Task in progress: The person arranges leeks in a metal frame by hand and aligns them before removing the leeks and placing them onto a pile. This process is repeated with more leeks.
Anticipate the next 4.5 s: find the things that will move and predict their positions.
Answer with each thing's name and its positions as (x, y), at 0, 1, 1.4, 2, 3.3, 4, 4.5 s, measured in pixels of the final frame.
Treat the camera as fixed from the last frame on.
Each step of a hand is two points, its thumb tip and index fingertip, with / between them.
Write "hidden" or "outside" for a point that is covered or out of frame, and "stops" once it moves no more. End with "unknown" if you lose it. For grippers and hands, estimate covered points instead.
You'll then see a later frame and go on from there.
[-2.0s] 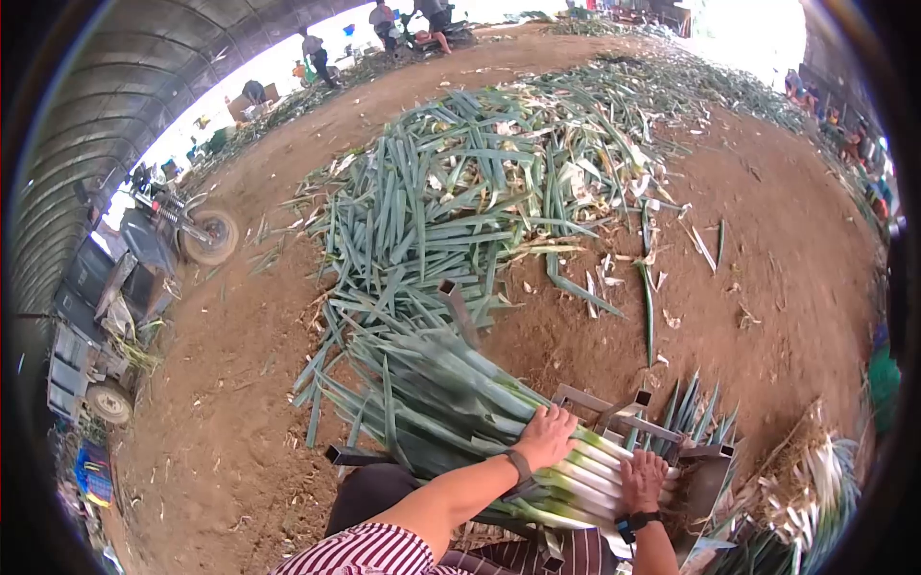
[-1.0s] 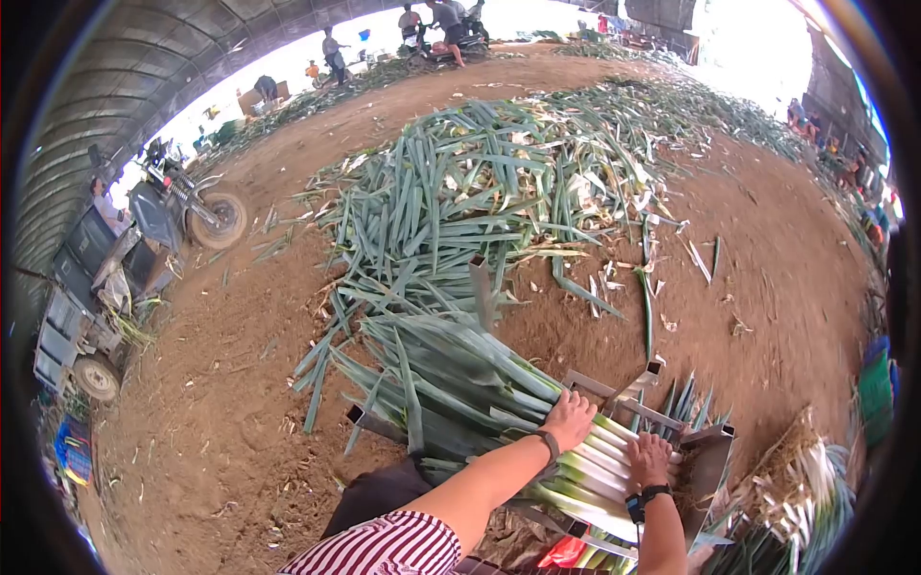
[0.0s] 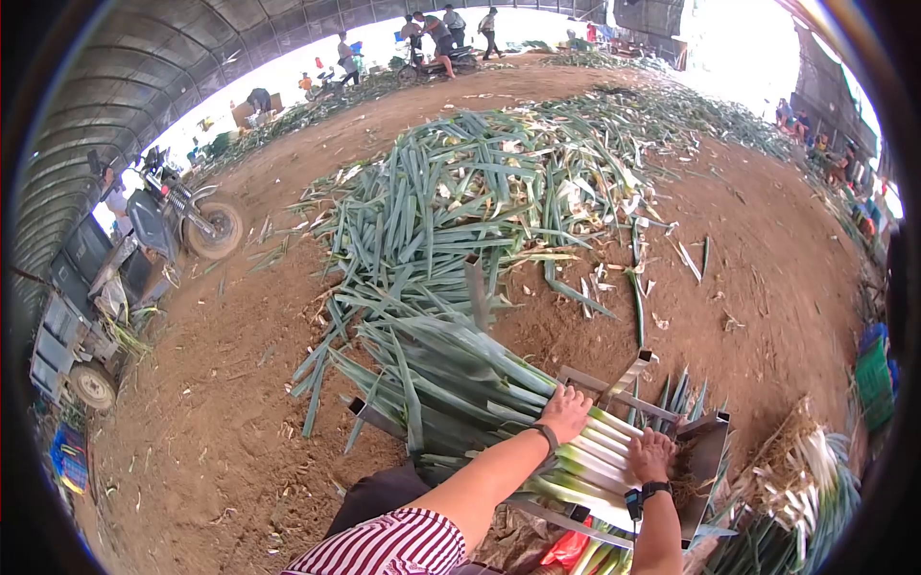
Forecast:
leek with long leaves: hidden hidden outside outside outside outside (659, 390)
left hand: (586, 420)/(585, 400) (578, 410)/(587, 402) (570, 401)/(577, 385) (566, 396)/(572, 380) (573, 406)/(581, 389) (579, 412)/(579, 401) (585, 414)/(584, 399)
right hand: (633, 443)/(643, 434) outside outside outside outside unknown

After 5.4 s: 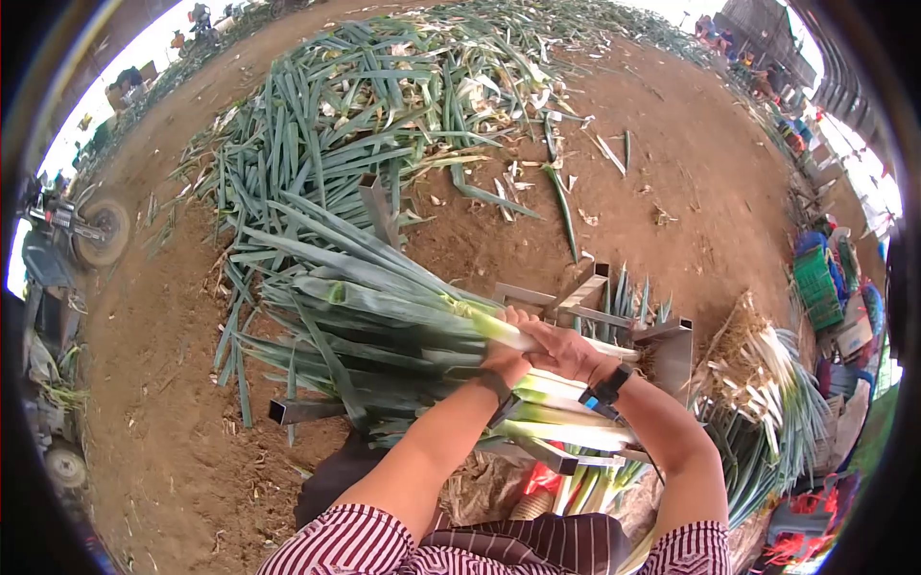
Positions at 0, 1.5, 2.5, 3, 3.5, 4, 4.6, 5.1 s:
leek with long leaves: (468, 312) (532, 314) (534, 317) (542, 320) stops
left hand: (531, 337)/(524, 325) (532, 344)/(530, 322) (537, 347)/(526, 331) (531, 325)/(535, 312) (549, 366)/(555, 335) (552, 369)/(558, 340) (550, 369)/(558, 341) (536, 399)/(546, 367)
right hand: (529, 360)/(520, 325) (578, 334)/(577, 323) (570, 336)/(574, 331) (570, 337)/(577, 332) (570, 379)/(585, 347) (569, 378)/(578, 348) (568, 380)/(575, 351) (567, 437)/(569, 420)

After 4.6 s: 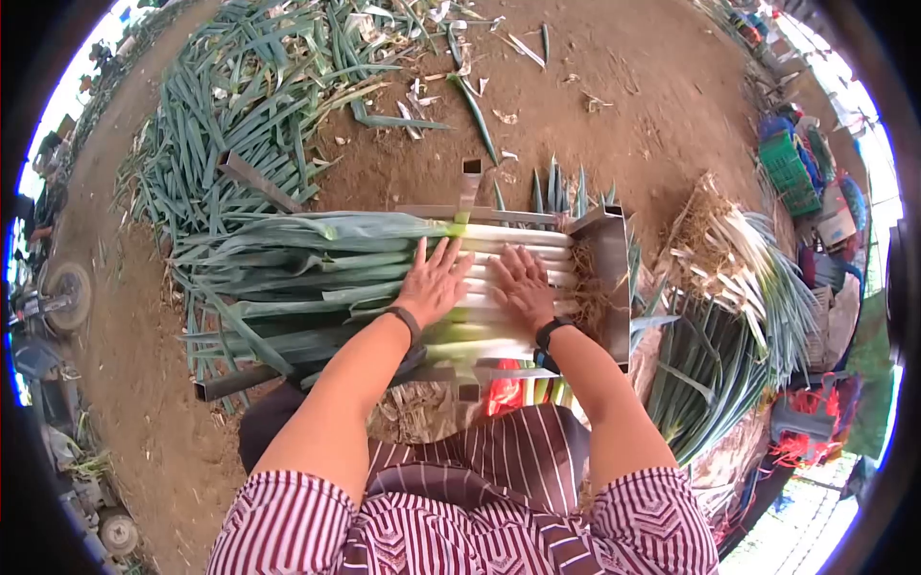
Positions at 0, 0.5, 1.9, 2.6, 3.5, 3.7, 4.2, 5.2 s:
thick leek with short leaves: (460, 351) (465, 344) (642, 388) stops
left hand: (465, 285)/(469, 254) (454, 320)/(457, 285) (427, 340)/(434, 304) (438, 342)/(433, 302) (415, 327)/(412, 316) (421, 327)/(414, 315) (431, 325)/(417, 315) (441, 297)/(418, 296)
right hand: (493, 293)/(494, 260) (501, 354)/(497, 336) (566, 403)/(573, 373) (525, 342)/(552, 309) (530, 342)/(548, 327) (530, 341)/(546, 328) (541, 316)/(557, 311) (543, 300)/(561, 294)

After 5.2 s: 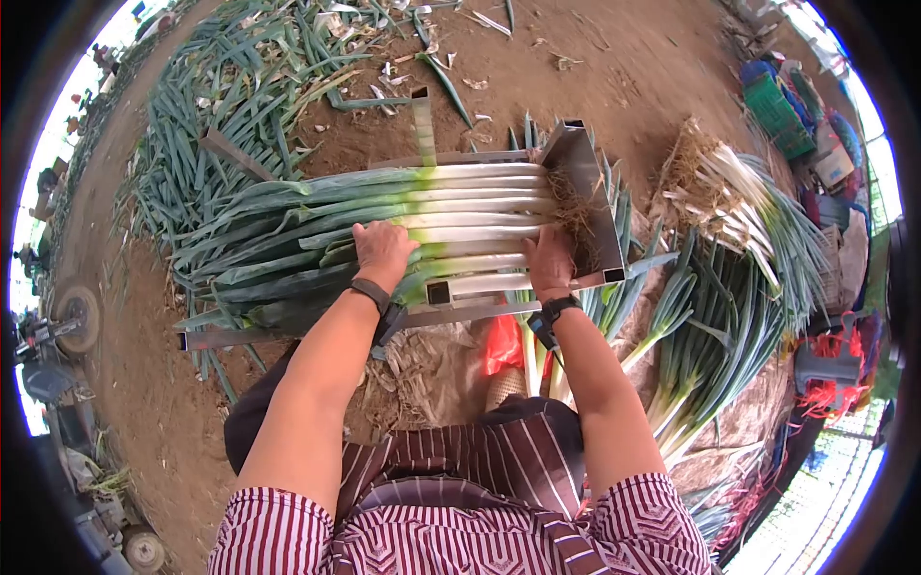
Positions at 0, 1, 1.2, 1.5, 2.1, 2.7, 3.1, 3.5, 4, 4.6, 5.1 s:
left hand: (416, 244)/(394, 246) (417, 243)/(397, 246) (417, 240)/(399, 244) (417, 242)/(398, 247) (423, 246)/(406, 247) (513, 227)/(530, 198) (510, 222)/(527, 192) (510, 235)/(522, 205) (512, 245)/(528, 226) (506, 240)/(529, 231) (504, 244)/(530, 229)
right hand: (525, 241)/(543, 232) (478, 241)/(502, 231) (478, 237)/(502, 228) (483, 236)/(501, 229) (535, 230)/(551, 234) (547, 229)/(562, 233) (548, 228)/(561, 225) (545, 239)/(561, 227) (540, 252)/(555, 246) (544, 260)/(556, 231) (542, 253)/(549, 225)

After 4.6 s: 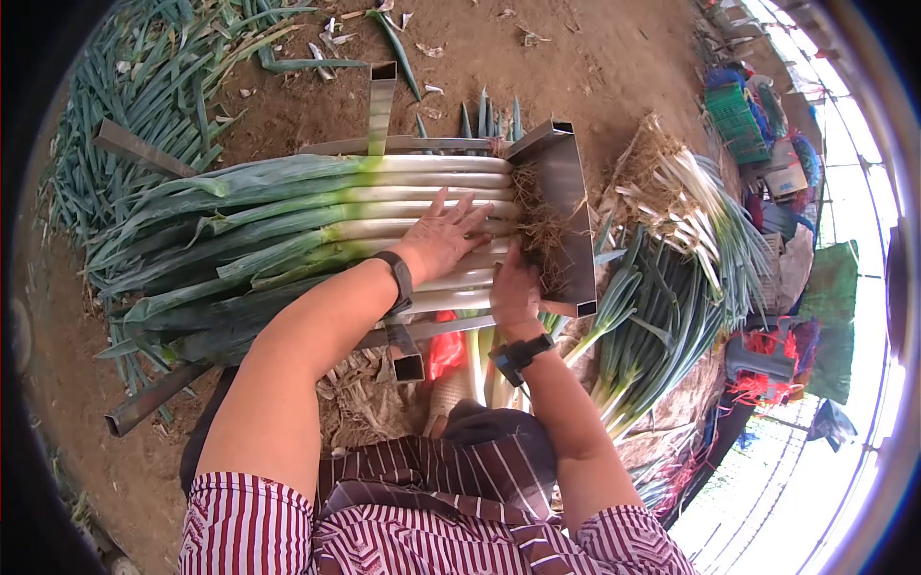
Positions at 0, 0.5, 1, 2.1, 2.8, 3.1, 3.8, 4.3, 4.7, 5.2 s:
left hand: (463, 248)/(489, 238) (459, 252)/(489, 236) (445, 255)/(472, 237) (394, 265)/(399, 219) (370, 311)/(380, 270) stops
right hand: (501, 268)/(517, 238) (500, 262)/(510, 231) (512, 236)/(524, 229) (440, 275)/(444, 224) (435, 279)/(433, 240) (431, 291)/(420, 277) (413, 263)/(421, 257) (438, 257)/(441, 251) (425, 250)/(423, 237) (381, 213)/(406, 168)

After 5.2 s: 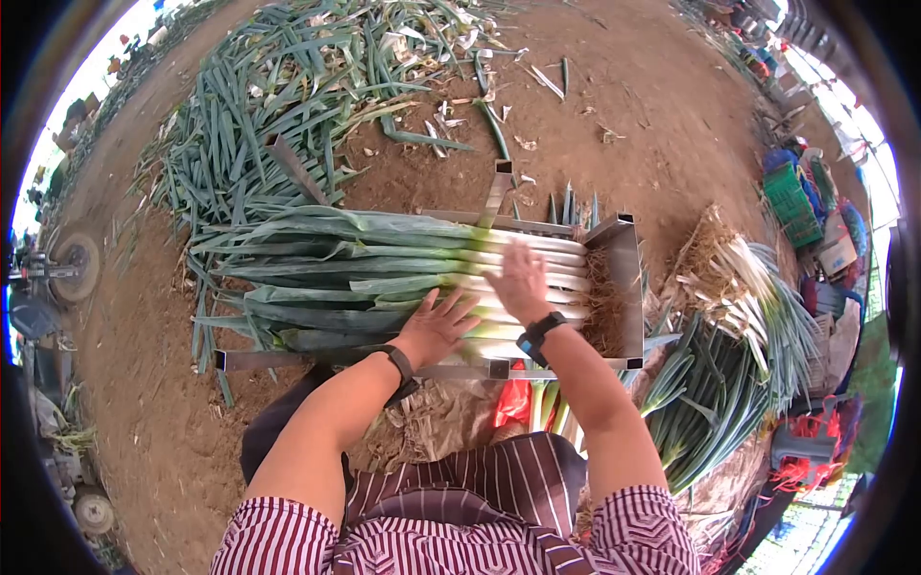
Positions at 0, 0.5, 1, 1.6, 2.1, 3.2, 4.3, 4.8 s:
thick leek with short leaves: (648, 402) (648, 402) (648, 402) (656, 414) (682, 481) (436, 314) (466, 337) (465, 342)
left hand: (463, 345)/(477, 317) (452, 338)/(473, 316) (450, 398)/(462, 344) (487, 368)/(490, 359) (499, 384)/(473, 378) (389, 323)/(414, 300) (415, 365)/(447, 331) (408, 365)/(445, 341)
right hand: (484, 272)/(506, 241) (524, 374)/(529, 375) (583, 468)/(581, 470) (596, 449)/(602, 453) (612, 550)/(613, 544) (556, 346)/(553, 326) (592, 341)/(591, 338) (587, 344)/(585, 345)

